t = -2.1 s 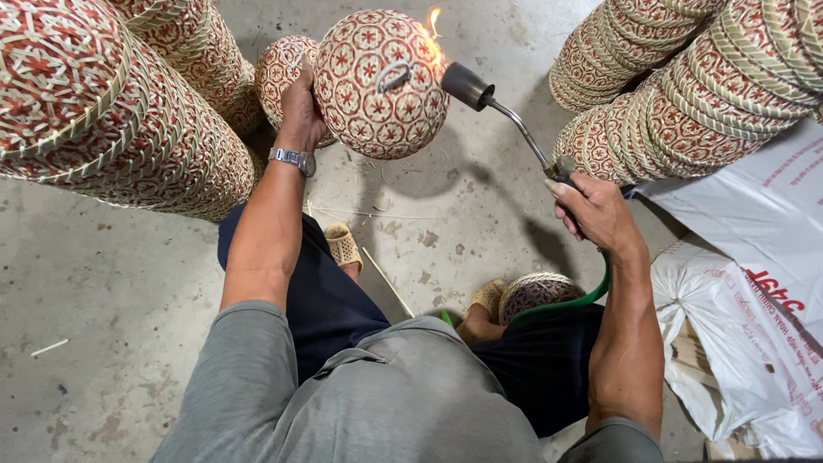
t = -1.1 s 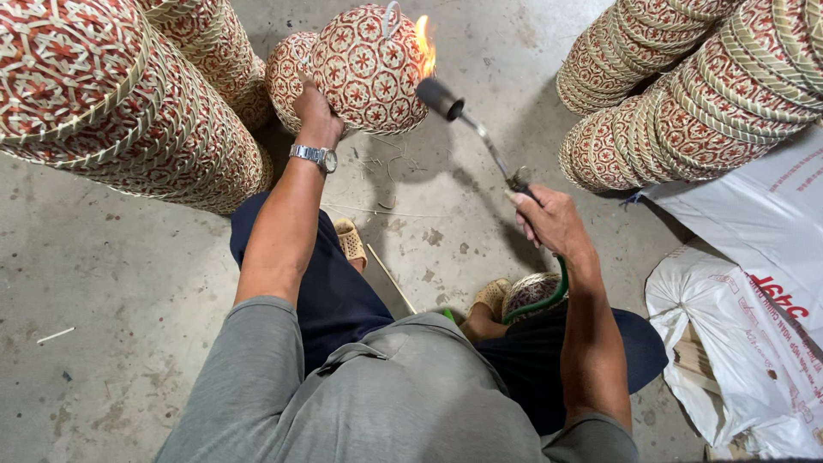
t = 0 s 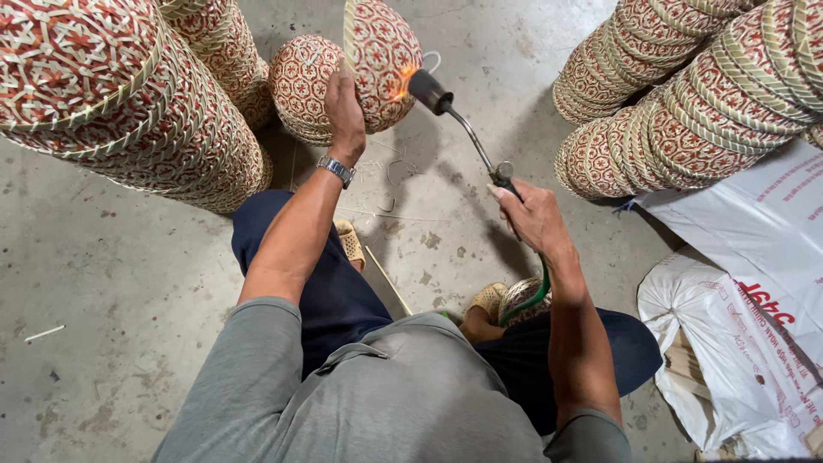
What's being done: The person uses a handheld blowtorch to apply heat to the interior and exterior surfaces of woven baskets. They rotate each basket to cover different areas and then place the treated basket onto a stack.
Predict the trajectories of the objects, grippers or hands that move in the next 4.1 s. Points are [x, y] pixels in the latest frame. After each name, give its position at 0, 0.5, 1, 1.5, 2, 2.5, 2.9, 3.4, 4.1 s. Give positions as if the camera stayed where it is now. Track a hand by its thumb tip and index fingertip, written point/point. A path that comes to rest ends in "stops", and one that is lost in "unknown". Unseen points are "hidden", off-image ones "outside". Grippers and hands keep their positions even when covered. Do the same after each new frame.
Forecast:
handheld blowtorch: [473, 138] [493, 150] [510, 150] [522, 124] [497, 154] [470, 164] [522, 130] [543, 109] [543, 106]
red-patterned woven basket with loop: [381, 64] [386, 67] [400, 73] [417, 107] [398, 73] [386, 81] [333, 52] outside outside
left hand: [343, 75]/[357, 81] [337, 66]/[346, 88] [327, 60]/[337, 74] [346, 67]/[354, 86] [334, 65]/[355, 60] [342, 78]/[356, 71] [315, 93]/[318, 86] [260, 82]/[264, 73] [320, 70]/[272, 50]
right hand: [496, 189]/[502, 209] [518, 194]/[528, 219] [539, 197]/[546, 221] [553, 179]/[554, 202] [528, 206]/[530, 226] [505, 206]/[516, 227] [541, 178]/[545, 201] [553, 163]/[554, 186] [553, 161]/[553, 185]

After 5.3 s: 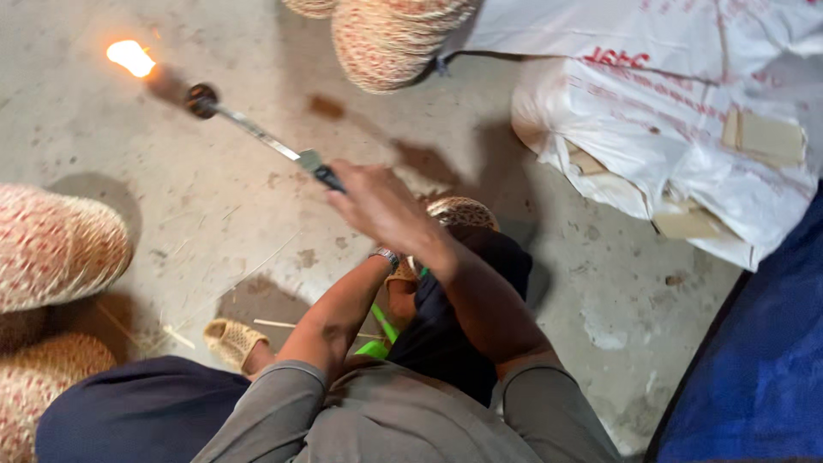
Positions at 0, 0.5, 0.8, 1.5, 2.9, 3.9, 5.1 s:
handheld blowtorch: [257, 131] [255, 123] [242, 139] [242, 150] [255, 208] [203, 197] [219, 186]
red-patterned woven basket with loop: [459, 216] [392, 225] [276, 265] [280, 230] [117, 209] [28, 201] [32, 189]
left hand: [432, 226]/[430, 211] [341, 232]/[334, 220] [246, 268]/[206, 259] [265, 235]/[266, 242] [1, 249]/[42, 270] outside outside
right hand: [329, 194]/[335, 180] [329, 198]/[343, 185] [323, 203]/[328, 187] [296, 212]/[311, 195] [334, 232]/[354, 244] [299, 224]/[328, 234] [302, 217]/[331, 234]

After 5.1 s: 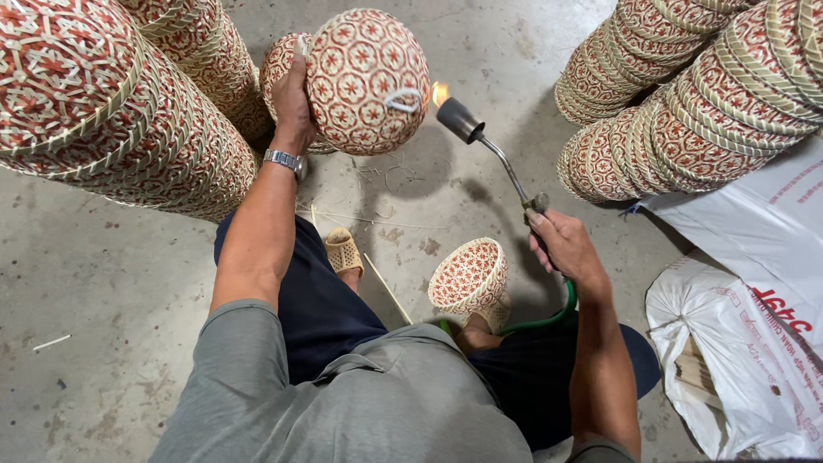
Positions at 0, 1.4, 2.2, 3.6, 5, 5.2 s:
handheld blowtorch: [502, 157] [451, 146] [466, 148] [457, 148] [483, 161] [461, 162]
red-patterned woven basket with loop: [368, 81] [368, 77] [353, 80] [385, 110] [364, 78] [373, 80]
left hand: [295, 55]/[318, 65] [326, 82]/[340, 75] [299, 90]/[303, 82] [351, 98]/[363, 90] [304, 75]/[322, 61] [324, 82]/[337, 72]
right hand: [532, 214]/[533, 240] [488, 192]/[497, 216] [494, 202]/[494, 223] [500, 195]/[509, 218] [521, 211]/[529, 236] [506, 207]/[516, 231]

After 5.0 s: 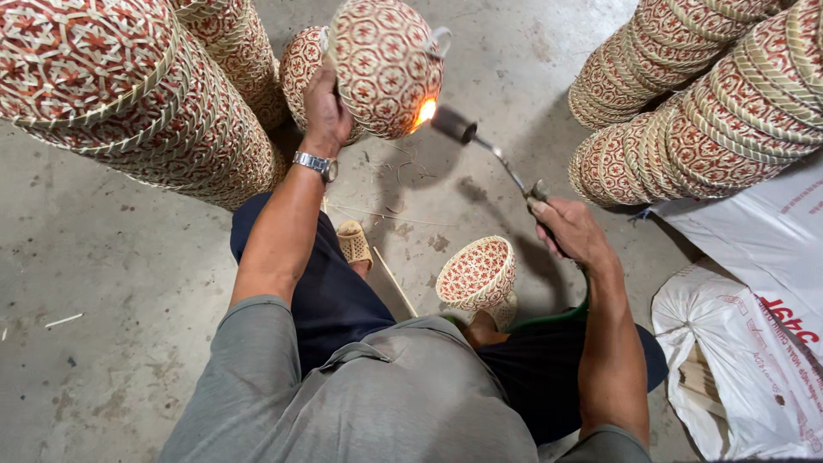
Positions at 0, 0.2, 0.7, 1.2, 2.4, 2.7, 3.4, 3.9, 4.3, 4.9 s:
handheld blowtorch: [499, 154] [477, 154] [503, 154] [515, 141] [486, 98] [545, 75] [532, 109] [468, 140] [450, 143] [462, 140]
red-patterned woven basket with loop: [385, 67] [392, 70] [391, 77] [397, 90] [425, 84] [453, 102] [468, 206] [446, 107] [440, 92] [410, 66]
left hand: [325, 60]/[344, 47] [344, 69]/[357, 60] [356, 76]/[366, 74] [385, 108]/[389, 107] [426, 164]/[428, 160] [459, 182]/[467, 176] [427, 168]/[433, 172] [397, 132]/[402, 120] [392, 131]/[393, 108] [380, 119]/[364, 91]
right hand: [534, 205]/[540, 230] [520, 199]/[528, 224] [539, 196]/[544, 221] [557, 188]/[561, 214] [511, 154]/[515, 179] [504, 150]/[515, 169] [524, 186]/[542, 191] [488, 201]/[496, 205] [476, 189]/[487, 196] [479, 188]/[485, 190]

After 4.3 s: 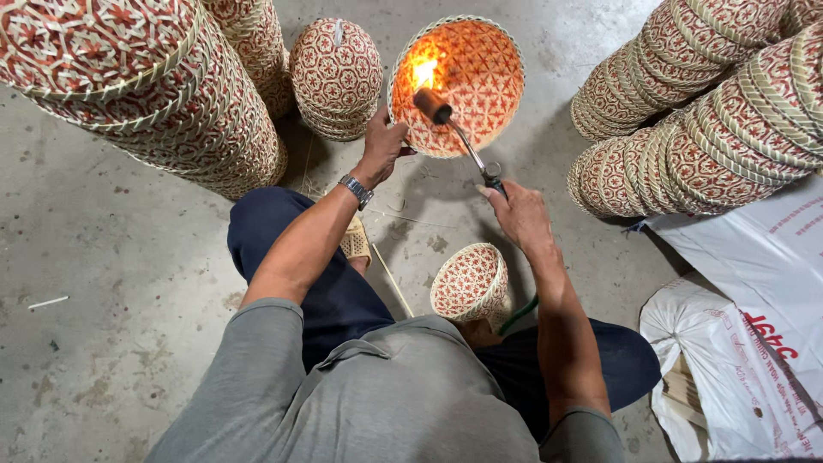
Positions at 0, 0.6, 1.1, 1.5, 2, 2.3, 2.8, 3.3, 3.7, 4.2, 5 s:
handheld blowtorch: [464, 139] [476, 136] [477, 156] [498, 148] [528, 135] [540, 135] [498, 165] [558, 127] [551, 123] [555, 120] hidden
red-patterned woven basket with loop: [457, 86] [428, 58] [398, 52] [408, 50] [428, 70] [439, 96] [451, 113] [455, 137] [468, 181] [475, 173] [420, 112]
left hand: [405, 123]/[408, 99] [394, 109]/[380, 80] [379, 105]/[360, 83] [382, 103]/[364, 82] [389, 106]/[387, 94] [394, 109]/[401, 102] [405, 113]/[406, 122] [406, 126]/[406, 139] [431, 129]/[422, 129] [465, 241]/[471, 225] [421, 109]/[412, 99]
right hand: [487, 186]/[497, 194] [490, 185]/[495, 189] [500, 207]/[510, 222] [510, 204]/[513, 220] [537, 192]/[542, 214] [545, 190]/[549, 215] [513, 199]/[526, 210] [548, 187]/[551, 208] [527, 184]/[536, 200] [535, 186]/[540, 195] unknown

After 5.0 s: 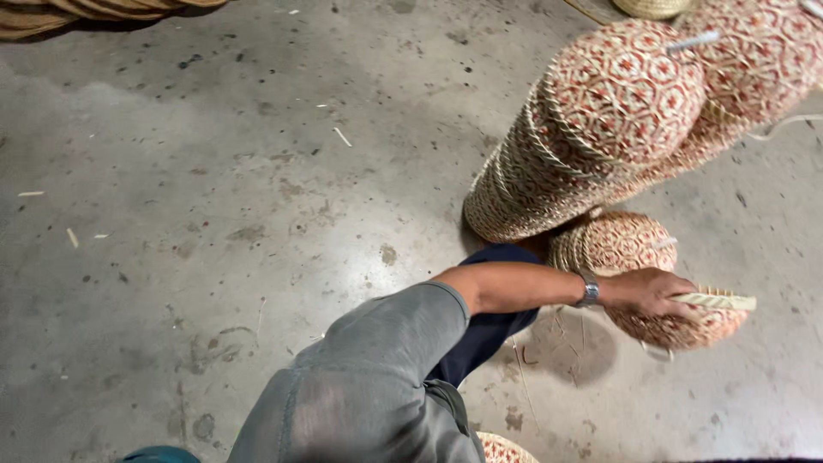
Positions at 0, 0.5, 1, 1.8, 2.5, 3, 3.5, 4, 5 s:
handheld blowtorch: hidden hidden [764, 405] [805, 428] [701, 391] [721, 400] [779, 393] outside [797, 441]
red-patterned woven basket with loop: [682, 319] [679, 307] [702, 303] [699, 269] [696, 247] [702, 250] [695, 284] [682, 239] [658, 225]
left hand: [690, 319]/[685, 306] [684, 255]/[662, 275] [690, 264]/[682, 254] [662, 205]/[663, 219] [643, 200]/[663, 208] [663, 193]/[678, 207] [686, 241]/[663, 257] [639, 203]/[646, 196] [651, 230]/[625, 195]

